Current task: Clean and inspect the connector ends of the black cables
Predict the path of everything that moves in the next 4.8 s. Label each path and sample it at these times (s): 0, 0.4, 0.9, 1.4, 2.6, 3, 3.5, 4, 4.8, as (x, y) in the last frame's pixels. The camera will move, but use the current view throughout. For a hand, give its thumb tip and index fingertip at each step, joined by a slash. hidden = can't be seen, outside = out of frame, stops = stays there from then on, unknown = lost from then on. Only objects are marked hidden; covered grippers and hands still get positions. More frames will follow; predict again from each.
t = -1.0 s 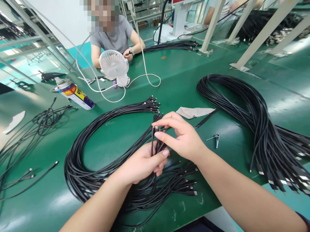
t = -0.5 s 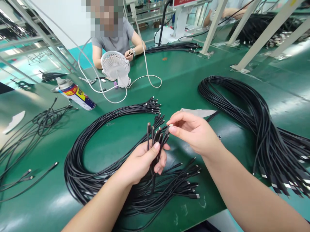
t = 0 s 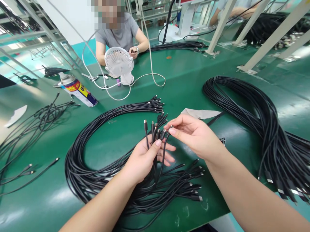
thin black pick tool: (214, 119) (214, 119) (214, 119) (214, 119) (214, 119) (214, 119) (214, 119) (206, 126) (180, 131)
left hand: (166, 139)/(167, 141) (165, 139)/(168, 138) (167, 141)/(174, 146) (167, 149)/(175, 149) (171, 148)/(174, 159) (166, 145)/(171, 147) (166, 144)/(169, 147) (164, 141)/(168, 146) (161, 143)/(162, 148)
right hand: (167, 130)/(170, 129) (164, 134)/(168, 133) (156, 137)/(159, 145) (155, 144)/(164, 146) (160, 144)/(168, 147) (161, 135)/(170, 141) (160, 141)/(169, 144) (207, 127)/(198, 124) (166, 132)/(169, 135)

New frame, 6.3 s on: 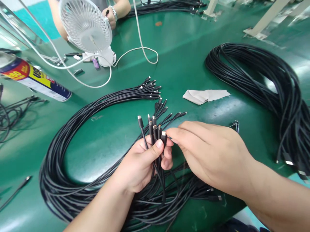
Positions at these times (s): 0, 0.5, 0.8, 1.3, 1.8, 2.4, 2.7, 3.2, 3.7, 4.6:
thin black pick tool: (171, 139) (172, 139) hidden hidden hidden hidden (186, 139) (190, 138) (173, 136) (184, 137)
left hand: (169, 142)/(171, 147) (170, 143)/(169, 153) (171, 142)/(169, 154) (172, 142)/(170, 150) (171, 141)/(171, 150) (170, 138)/(172, 147) (168, 136)/(173, 139) (171, 137)/(172, 143) (174, 143)/(168, 146) (174, 141)/(174, 149)
right hand: (180, 139)/(169, 139) (179, 140)/(171, 139) (179, 138)/(170, 137) (183, 138)/(169, 133) (185, 137)/(169, 130) (184, 137)/(169, 131) (181, 136)/(167, 121) (175, 140)/(172, 142) (179, 134)/(172, 138) (168, 136)/(164, 140)

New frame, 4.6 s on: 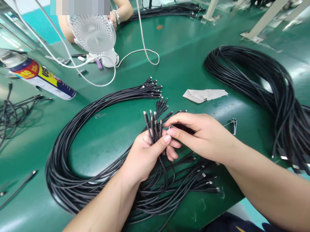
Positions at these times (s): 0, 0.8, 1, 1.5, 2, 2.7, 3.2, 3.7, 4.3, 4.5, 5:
bunch of black cables: (156, 140) (155, 140) (158, 139) (164, 140) (161, 141) (161, 139) (155, 141) (158, 140) (165, 142) (166, 142) (161, 141)
thin black pick tool: (184, 128) (189, 124) (188, 120) (189, 127) (184, 121) (193, 134) (189, 121) (188, 132) (195, 126) (191, 129) (197, 123)
left hand: (175, 134)/(175, 142) (171, 130)/(173, 134) (170, 131)/(172, 138) (180, 139)/(182, 145) (172, 136)/(177, 142) (173, 135)/(175, 143) (175, 139)/(165, 138) (176, 138)/(172, 138) (180, 141)/(181, 148) (184, 144)/(178, 155) (175, 135)/(180, 143)
right hand: (169, 130)/(165, 134) (172, 127)/(176, 135) (173, 121)/(179, 128) (171, 126)/(178, 140) (181, 123)/(175, 128) (179, 133)/(177, 141) (185, 123)/(181, 121) (175, 133)/(172, 134) (175, 124)/(177, 131) (172, 128)/(177, 139) (180, 122)/(181, 130)

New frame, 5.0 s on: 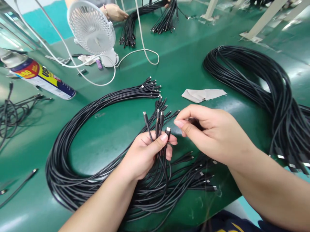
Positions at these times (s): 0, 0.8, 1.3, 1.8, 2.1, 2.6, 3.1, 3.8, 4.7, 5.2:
bunch of black cables: (159, 140) (151, 137) (149, 137) (148, 138) (148, 138) (149, 137) (150, 138) (153, 138) (153, 139) (155, 137)
thin black pick tool: (194, 122) (176, 125) (168, 129) hidden hidden hidden (180, 125) (184, 130) (184, 124) (176, 117)
left hand: (172, 134)/(177, 142) (173, 138)/(161, 139) (171, 135)/(157, 137) (170, 136)/(158, 137) (171, 137)/(158, 137) (170, 136)/(158, 137) (171, 135)/(160, 136) (172, 138)/(162, 138) (172, 139)/(162, 139) (175, 137)/(162, 136)
right hand: (178, 121)/(179, 129) (177, 127)/(174, 131) (174, 130)/(167, 132) (173, 131)/(167, 133) (174, 131)/(168, 133) (176, 130)/(165, 125) (173, 127)/(166, 127) (172, 128)/(166, 132) (173, 128)/(175, 131) (170, 121)/(172, 127)

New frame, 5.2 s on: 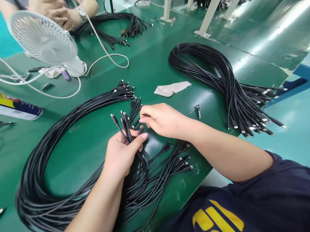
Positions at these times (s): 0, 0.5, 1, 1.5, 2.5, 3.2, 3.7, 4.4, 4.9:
thin black pick tool: (147, 115) (156, 108) (150, 121) (153, 117) (159, 115) (148, 116) (143, 126) hidden hidden
left hand: (148, 134)/(137, 135) (145, 130)/(142, 134) (140, 128)/(145, 135) (134, 126)/(139, 127) (144, 131)/(155, 135) (140, 129)/(149, 132) (139, 130)/(147, 133) (143, 130)/(145, 142) (144, 130)/(144, 141)
right hand: (142, 120)/(145, 125) (143, 111)/(138, 110) (138, 123)/(139, 130) (142, 118)/(145, 126) (142, 116)/(153, 120) (138, 122)/(140, 125) (150, 125)/(141, 130) (151, 127)/(146, 131) (153, 126)/(145, 129)

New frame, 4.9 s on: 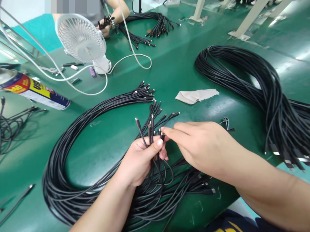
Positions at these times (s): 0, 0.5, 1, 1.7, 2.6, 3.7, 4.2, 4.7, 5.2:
thin black pick tool: hidden hidden (180, 133) (179, 133) (177, 124) hidden hidden hidden hidden
left hand: (166, 139)/(165, 150) (164, 136)/(168, 141) (169, 141)/(168, 148) (167, 140)/(171, 146) (168, 140)/(163, 146) (167, 142)/(160, 148) stops
right hand: (177, 136)/(165, 136) (177, 135)/(167, 136) (169, 133)/(168, 141) (170, 132)/(166, 139) (170, 126)/(171, 129) (170, 137)/(164, 139) (174, 137)/(163, 137) stops

